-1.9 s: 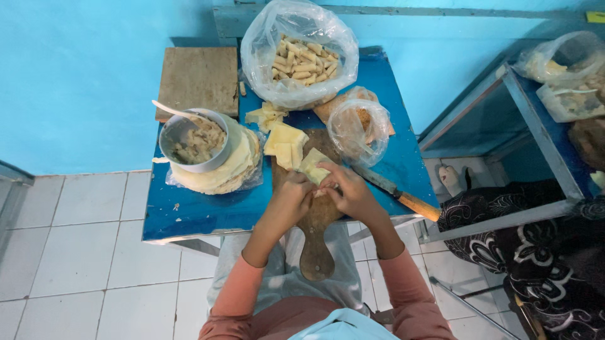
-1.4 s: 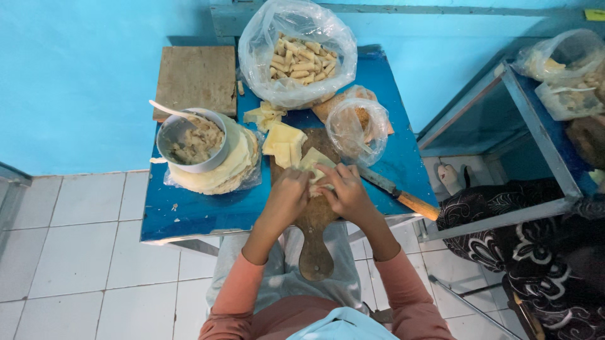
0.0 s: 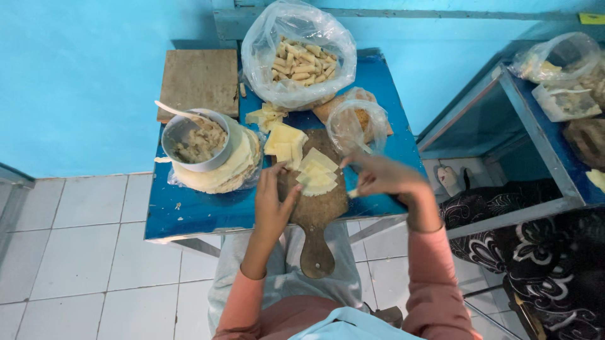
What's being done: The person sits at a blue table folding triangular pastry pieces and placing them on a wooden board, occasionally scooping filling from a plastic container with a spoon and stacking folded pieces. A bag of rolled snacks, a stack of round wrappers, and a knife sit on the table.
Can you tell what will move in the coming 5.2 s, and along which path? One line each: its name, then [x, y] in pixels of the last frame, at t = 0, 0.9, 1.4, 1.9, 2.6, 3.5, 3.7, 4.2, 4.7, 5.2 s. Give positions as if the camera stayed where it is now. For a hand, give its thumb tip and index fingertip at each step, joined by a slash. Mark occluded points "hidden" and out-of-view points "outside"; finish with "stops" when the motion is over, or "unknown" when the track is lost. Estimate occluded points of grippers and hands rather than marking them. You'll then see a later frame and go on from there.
white plastic spoon: hidden hidden [367, 139] [375, 138] [395, 144] [326, 183] [326, 185] [379, 150] [378, 156] [378, 156]
left hand: [302, 186]/[286, 163] [309, 190]/[299, 172] [307, 194]/[296, 181] [307, 191]/[301, 186] [304, 184]/[301, 176] [305, 179]/[303, 170] [307, 180]/[304, 172] [313, 183]/[313, 178] stops
right hand: [352, 189]/[342, 161] [369, 141]/[377, 120] [382, 135]/[391, 120] [392, 135]/[401, 122] [417, 143]/[427, 130] [347, 197]/[347, 194] [350, 202]/[345, 201] [388, 157]/[399, 143] [334, 187]/[340, 163] [324, 187]/[331, 164]

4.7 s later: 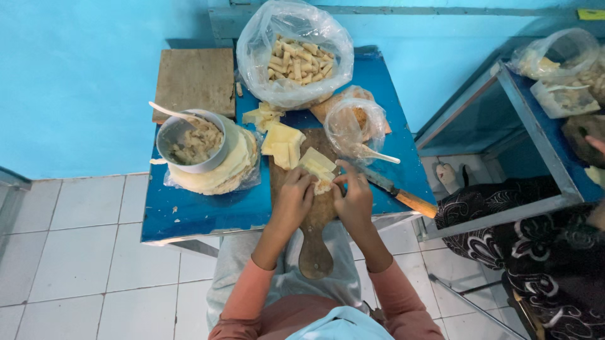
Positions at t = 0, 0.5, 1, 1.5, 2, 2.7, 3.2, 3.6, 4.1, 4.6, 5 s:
pale yellow pastry wrapper: [321, 183] [318, 179] [319, 182] [318, 177] [319, 177] [317, 174] [317, 170] [315, 165] [311, 161] [326, 173] [343, 191]
left hand: [314, 186]/[315, 180] [314, 186]/[313, 178] [313, 192]/[315, 184] [314, 188]/[314, 184] [312, 184]/[314, 179] [309, 182]/[312, 177] [308, 175]/[309, 174] [309, 174]/[307, 171] [303, 165]/[301, 151] [317, 174]/[305, 149] [296, 177]/[287, 157]
right hand: [333, 186]/[338, 162] [323, 186]/[330, 163] [324, 195]/[321, 167] [321, 194]/[322, 165] [323, 182]/[322, 154] [323, 181]/[318, 152] [321, 177]/[314, 152] [319, 174]/[313, 150] [317, 168]/[315, 142] [329, 173]/[332, 146] [344, 185]/[328, 150]

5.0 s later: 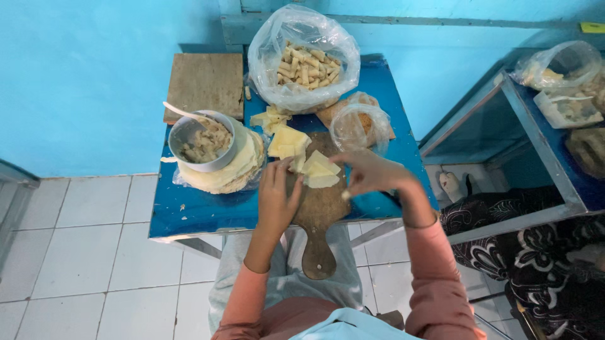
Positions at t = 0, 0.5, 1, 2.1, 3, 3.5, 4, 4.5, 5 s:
white plastic spoon: [382, 159] [382, 159] [382, 159] [376, 153] [374, 144] [375, 147] [363, 162] [336, 172] [338, 171]
pale yellow pastry wrapper: [347, 195] [340, 164] [336, 157] hidden hidden hidden hidden hidden hidden
left hand: [301, 179]/[292, 159] [305, 183]/[301, 166] [301, 184]/[297, 169] [308, 187]/[303, 172] [311, 187]/[301, 175] [303, 183]/[301, 176] [303, 180]/[304, 176] [306, 178]/[307, 173] [309, 178]/[311, 171]
right hand: [347, 188]/[333, 154] [337, 162]/[341, 131] [339, 163]/[333, 136] [387, 151]/[397, 128] [385, 138]/[398, 126] [395, 140]/[409, 128] [388, 160]/[402, 147] [354, 173]/[368, 160] [362, 169]/[374, 158]

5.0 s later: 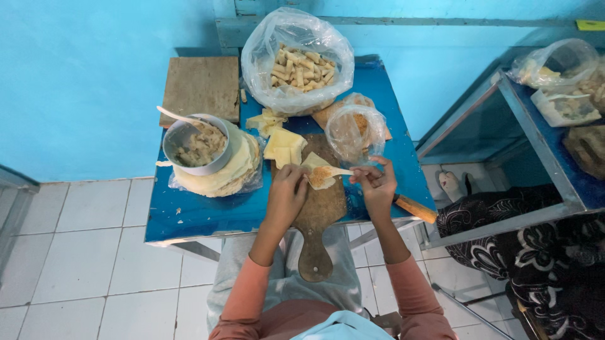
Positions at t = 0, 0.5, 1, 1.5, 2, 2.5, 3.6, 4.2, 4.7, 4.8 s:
white plastic spoon: [336, 172] [374, 144] [364, 150] stops
right hand: [359, 170]/[371, 158] [392, 146]/[407, 133] [332, 183]/[337, 158] [323, 181]/[331, 154] [325, 191]/[321, 165] [323, 186]/[324, 157] [322, 174]/[319, 151] [319, 175]/[314, 150] stops

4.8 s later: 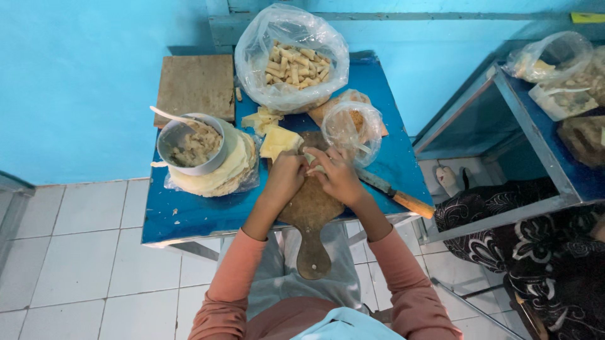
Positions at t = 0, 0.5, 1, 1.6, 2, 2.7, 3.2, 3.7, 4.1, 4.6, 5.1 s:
white plastic spoon: [360, 146] [360, 146] [360, 146] [360, 146] [360, 146] [360, 140] [363, 141] [376, 139] [364, 145] [379, 145] [347, 159]
pale yellow pastry wrapper: [312, 163] [309, 162] [313, 154] [329, 173] [314, 81] hidden hidden hidden hidden hidden hidden
left hand: [304, 167]/[305, 166] [302, 165]/[303, 158] [310, 160]/[301, 138] [302, 156]/[292, 135] [302, 155]/[292, 135] [301, 155]/[296, 144] [301, 156]/[297, 148] [303, 174]/[294, 162] [298, 173]/[293, 165] [296, 168]/[297, 162] [302, 171]/[294, 157]
right hand: [313, 173]/[307, 148] [315, 168]/[308, 145] [317, 156]/[328, 125] [333, 176]/[327, 147] [350, 113]/[356, 77] [361, 135]/[369, 122] [368, 132]/[381, 120] [394, 133]/[408, 125] [372, 137]/[384, 126] [400, 139]/[414, 129] [372, 157]/[383, 145]

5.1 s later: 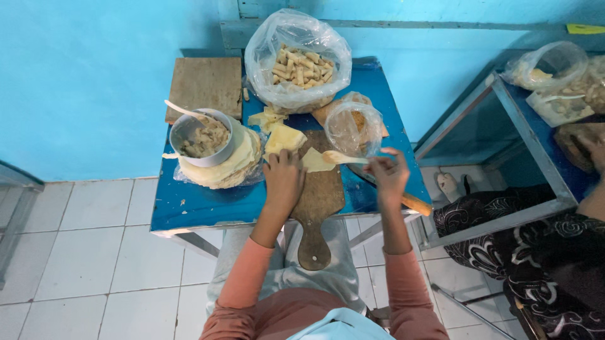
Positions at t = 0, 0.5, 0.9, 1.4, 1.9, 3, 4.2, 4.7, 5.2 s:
white plastic spoon: [348, 159] [328, 158] [327, 163] [326, 165] [364, 137] stops
left hand: [305, 170]/[297, 156] [307, 164]/[301, 159] [305, 162]/[300, 153] [308, 159]/[303, 153] [310, 162]/[310, 158] [311, 164]/[311, 159] [311, 157]/[313, 155] [312, 155]/[313, 153] [311, 152]/[311, 146]
right hand: [373, 157]/[384, 147] [352, 163]/[361, 156] [350, 172]/[352, 173] [351, 174]/[351, 173] [379, 154]/[393, 136] [317, 169]/[319, 143] [320, 161]/[315, 133] [322, 157]/[311, 124] [318, 154]/[310, 122]

